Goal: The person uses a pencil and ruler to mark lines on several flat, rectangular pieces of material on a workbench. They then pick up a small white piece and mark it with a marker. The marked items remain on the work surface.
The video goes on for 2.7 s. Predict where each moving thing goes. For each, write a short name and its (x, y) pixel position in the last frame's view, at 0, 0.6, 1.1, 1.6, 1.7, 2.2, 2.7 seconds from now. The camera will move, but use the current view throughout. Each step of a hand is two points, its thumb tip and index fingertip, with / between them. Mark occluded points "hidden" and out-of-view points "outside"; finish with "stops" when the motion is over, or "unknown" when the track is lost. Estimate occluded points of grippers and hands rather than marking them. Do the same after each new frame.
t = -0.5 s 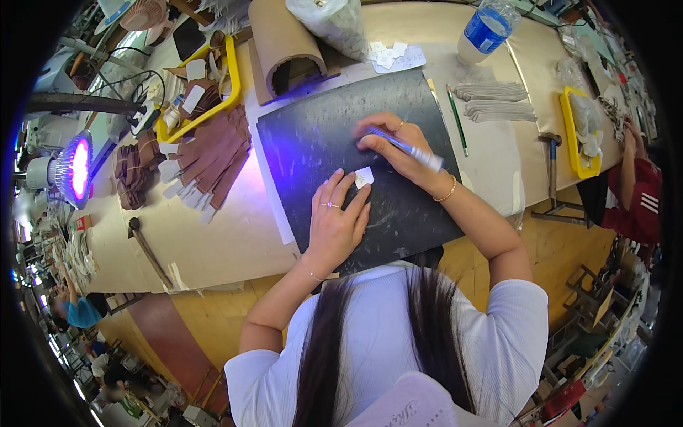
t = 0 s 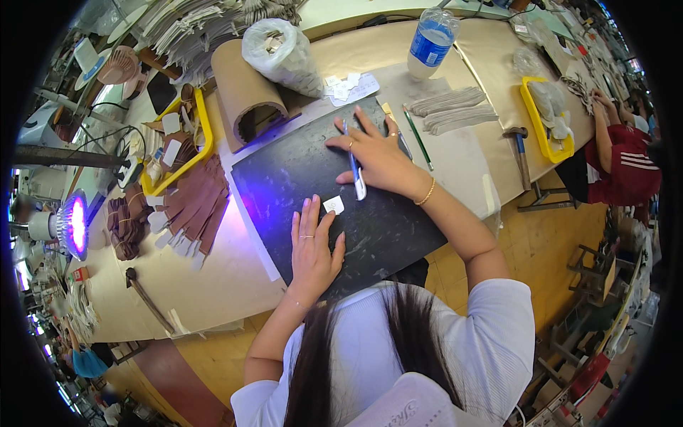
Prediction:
blue and white marker pen: (354, 169) (358, 117) (361, 97) (418, 103) (420, 111) (434, 165) (415, 163)
left hand: (337, 236)/(329, 213) (331, 234)/(319, 212) (337, 232)/(325, 204) (347, 228)/(335, 198) (348, 227)/(335, 198) (338, 226)/(330, 200) (344, 224)/(331, 192)
right hand: (338, 189)/(330, 145) (337, 107)/(345, 106) (358, 81)/(355, 55) (414, 108)/(447, 48) (413, 112)/(445, 55) (434, 181)/(430, 145) (437, 197)/(446, 174)

